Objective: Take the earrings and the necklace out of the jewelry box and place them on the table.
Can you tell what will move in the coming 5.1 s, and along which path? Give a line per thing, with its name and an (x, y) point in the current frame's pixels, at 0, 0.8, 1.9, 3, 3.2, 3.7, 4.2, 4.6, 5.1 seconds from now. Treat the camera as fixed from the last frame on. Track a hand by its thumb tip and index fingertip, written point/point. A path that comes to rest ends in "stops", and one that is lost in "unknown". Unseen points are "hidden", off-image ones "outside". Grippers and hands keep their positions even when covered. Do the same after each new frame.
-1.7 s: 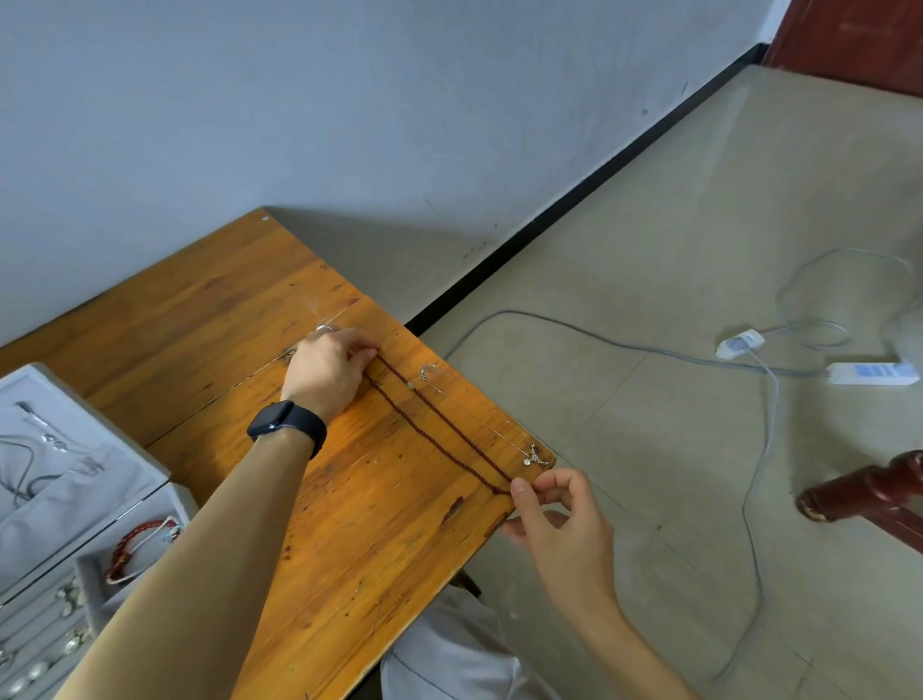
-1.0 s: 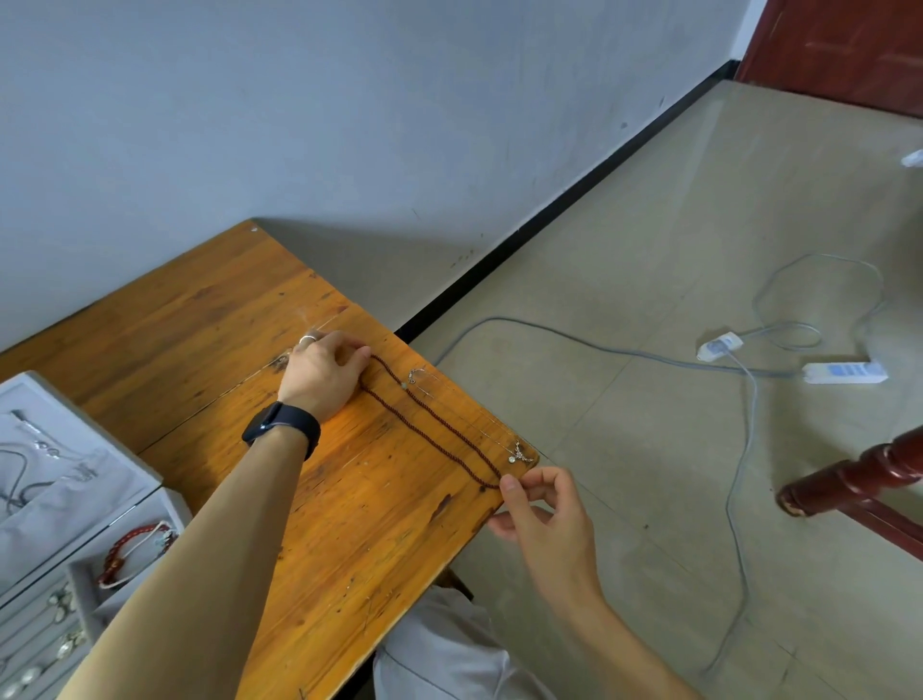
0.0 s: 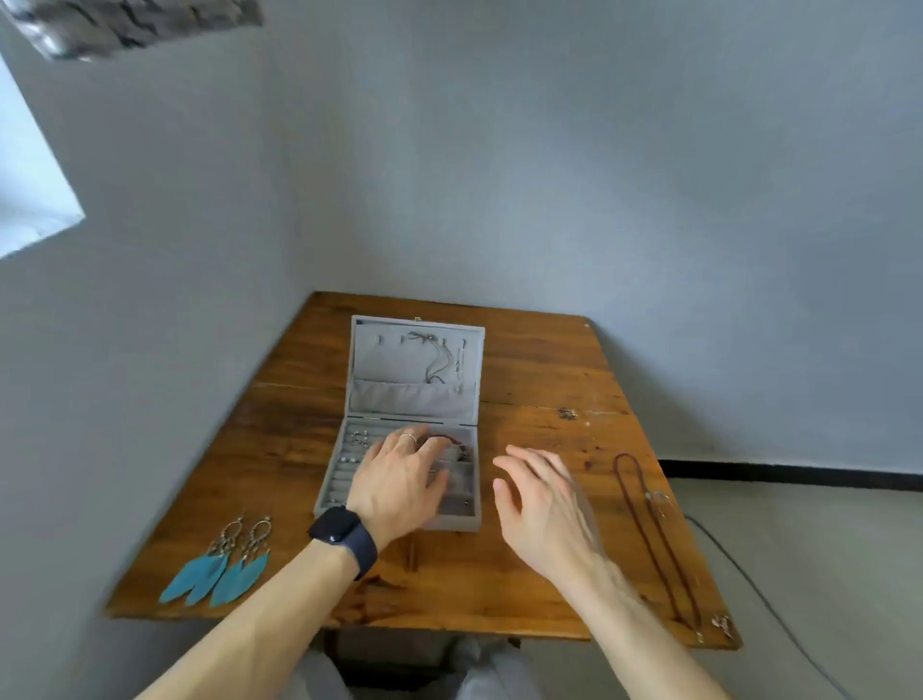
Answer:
thin dark cord necklace with round pendant: (436, 358) (429, 358) (446, 313) (487, 488) (503, 527) (543, 550) (586, 507) (591, 501) (590, 509)
left hand: (446, 465)/(449, 433) (364, 343)/(368, 308) (435, 303)/(430, 255) (460, 377)/(465, 387) (461, 398)/(464, 407) (512, 434)/(508, 443) (584, 390)/(570, 404) (587, 392)/(569, 392) (590, 415)/(575, 411)
right hand: (501, 480)/(499, 459) (422, 342)/(424, 329) (449, 237)/(463, 238) (539, 646)/(520, 663) (568, 685)/(548, 676) outside (663, 689)/(665, 682) (654, 629)/(662, 626) (654, 620)/(657, 618)

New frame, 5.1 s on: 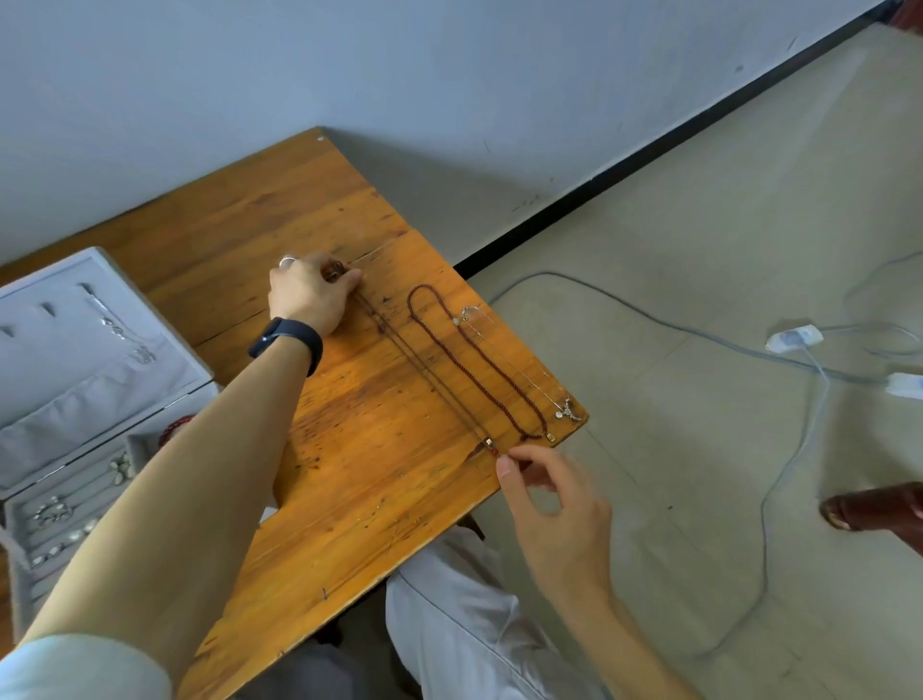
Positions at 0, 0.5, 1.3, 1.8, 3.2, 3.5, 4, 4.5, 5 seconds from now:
thin dark cord necklace with round pendant: (421, 367) (423, 363) (383, 306) stops
silver chain necklace with small pendant: (118, 323) (118, 323) (118, 323) (118, 323) (69, 320) outside outside outside outside
left hand: (360, 266)/(346, 269) (362, 260)/(351, 262) (341, 395)/(326, 358) (139, 504)/(125, 449) outside outside outside (10, 326)/outside outside
right hand: (503, 465)/(505, 461) (503, 461)/(505, 452) (470, 466)/(459, 443) (245, 436)/(234, 406) (18, 251)/(21, 251) outside outside outside outside

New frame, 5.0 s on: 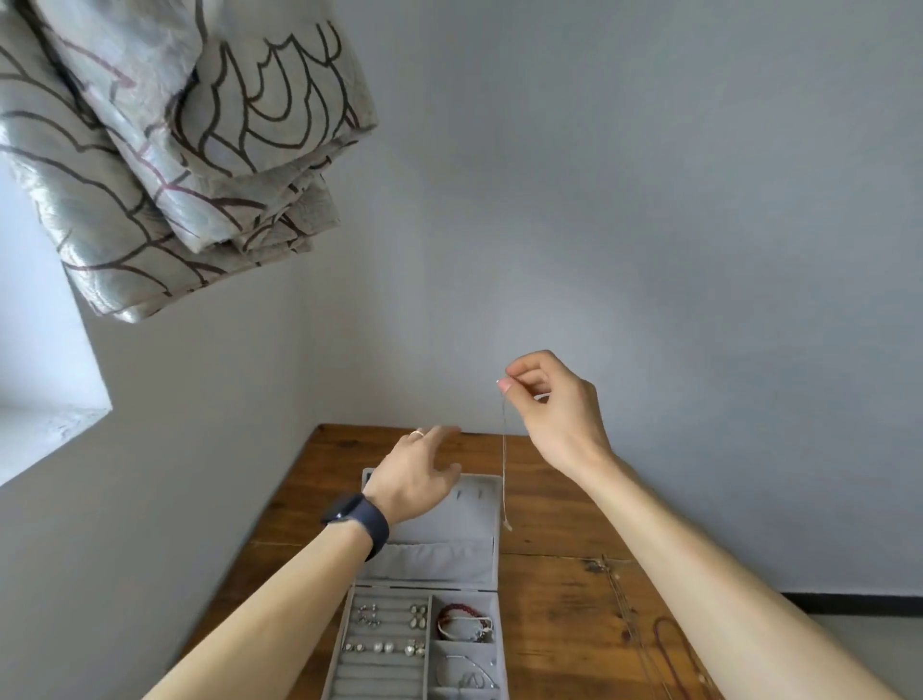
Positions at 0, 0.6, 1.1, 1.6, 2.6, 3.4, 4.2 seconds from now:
silver chain necklace with small pendant: (505, 462) outside outside outside outside outside outside
left hand: (458, 461)/(457, 421) (531, 602)/(527, 600) outside outside outside outside outside
right hand: (503, 379)/(508, 378) (514, 578)/(527, 551) outside outside outside outside outside

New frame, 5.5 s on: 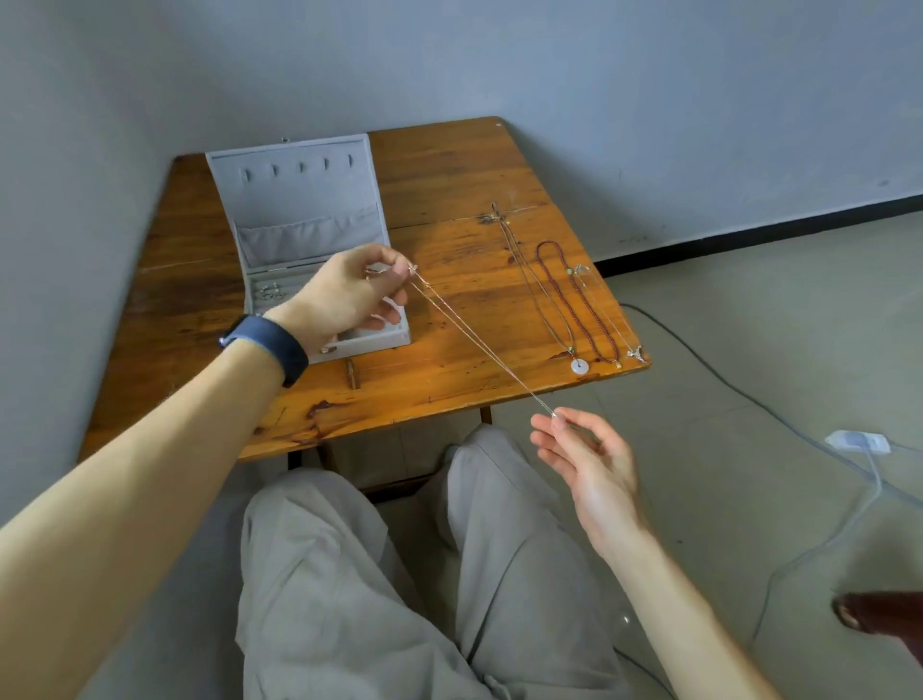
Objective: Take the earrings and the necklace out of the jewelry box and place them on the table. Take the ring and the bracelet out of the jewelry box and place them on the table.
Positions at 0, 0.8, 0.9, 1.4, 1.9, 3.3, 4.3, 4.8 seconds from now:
silver chain necklace with small pendant: (476, 338) (496, 349) (495, 355) (515, 317) (524, 312) (517, 305) stops
silver bracelet with red accent and charms: (368, 278) (368, 278) (368, 278) (368, 278) (368, 278) (368, 278) (357, 282) (401, 263)
left hand: (405, 264)/(410, 278) (437, 279)/(446, 276) (441, 294)/(451, 291) (479, 238)/(484, 240) (497, 250)/(501, 248) (441, 323)/(442, 298) (298, 317)/(280, 285) (303, 318)/(283, 278)
right hand: (557, 422)/(554, 410) (575, 421)/(576, 413) (574, 423)/(574, 414) (559, 378)/(564, 371) (558, 371)/(563, 373) (507, 370)/(505, 350) (335, 282)/(349, 282) (408, 244)/(402, 248)

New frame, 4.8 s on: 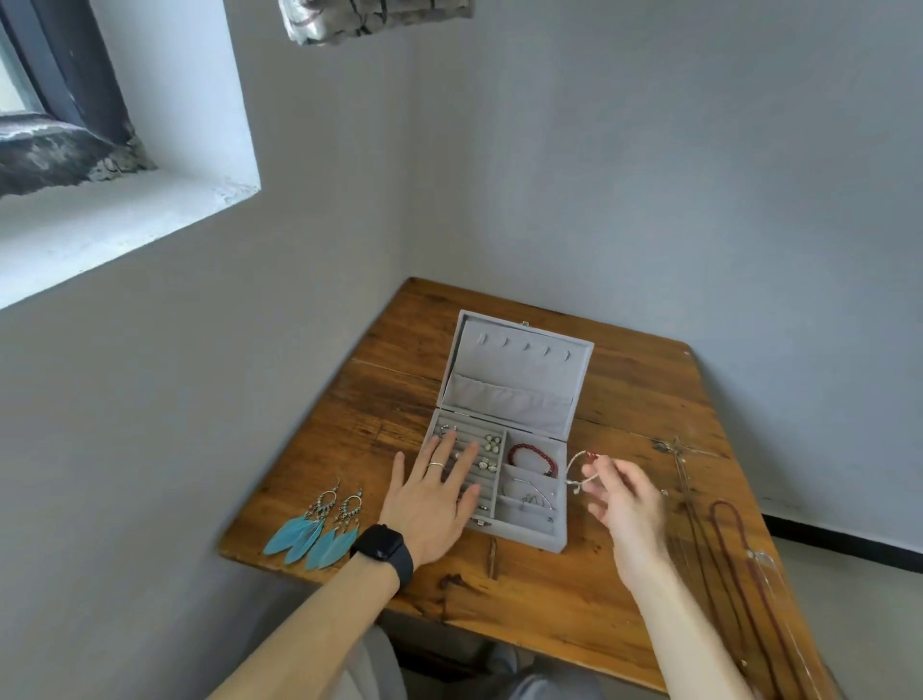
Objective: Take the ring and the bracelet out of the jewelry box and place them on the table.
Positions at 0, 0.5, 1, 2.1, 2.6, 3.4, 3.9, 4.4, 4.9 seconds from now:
silver bracelet with red accent and charms: (583, 472) (604, 621) (611, 618) (605, 620) (643, 537) (630, 507) stops
red beaded bracelet: (531, 460) (533, 460) (540, 461) (620, 463) stops
left hand: (474, 481)/(472, 434) (515, 440)/(534, 437) (529, 442)/(533, 443) (624, 432)/(611, 431) (529, 474)/(517, 431) (529, 475)/(510, 435) (528, 476)/(510, 436) (529, 477)/(513, 439) (436, 455)/(420, 413)
right hand: (601, 460)/(592, 460) (620, 593)/(608, 597) (632, 586)/(619, 586) (612, 590)/(601, 598) (650, 516)/(643, 527) (646, 494)/(645, 505) (603, 520)/(613, 491) (602, 521)/(613, 493) (513, 461)/(512, 438)

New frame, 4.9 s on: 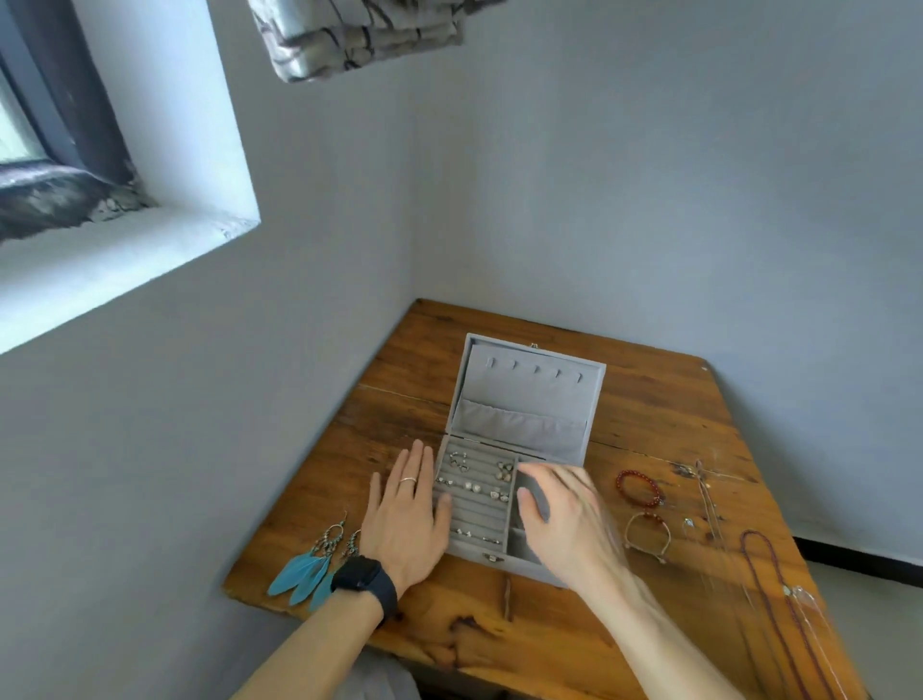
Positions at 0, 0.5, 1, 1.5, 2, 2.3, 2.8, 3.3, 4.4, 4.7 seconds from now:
small silver dangling earring: (463, 462) (460, 457) (509, 489) (573, 634) (571, 631) (561, 624) (469, 625) (451, 617) (460, 582) (461, 582)
small silver dangling earring: (451, 459) (451, 459) (451, 459) (453, 452) (455, 446) (454, 467) (425, 582) (429, 598) (447, 573) (449, 576)
left hand: (444, 485)/(426, 440) (443, 484)/(427, 445) (445, 484)/(430, 438) (462, 447)/(449, 445) (457, 447)/(450, 447) (460, 466)/(456, 470) (419, 581)/(430, 570) (432, 582)/(434, 577) (442, 563)/(447, 545) (441, 573)/(441, 554)
right hand: (523, 490)/(521, 466) (460, 448)/(460, 439) (515, 486)/(508, 478) (578, 626)/(575, 614) (580, 621)/(579, 608) (566, 622)/(563, 606) (476, 617)/(474, 604) (455, 601)/(449, 594) (478, 584)/(484, 565) (464, 590)/(469, 571)

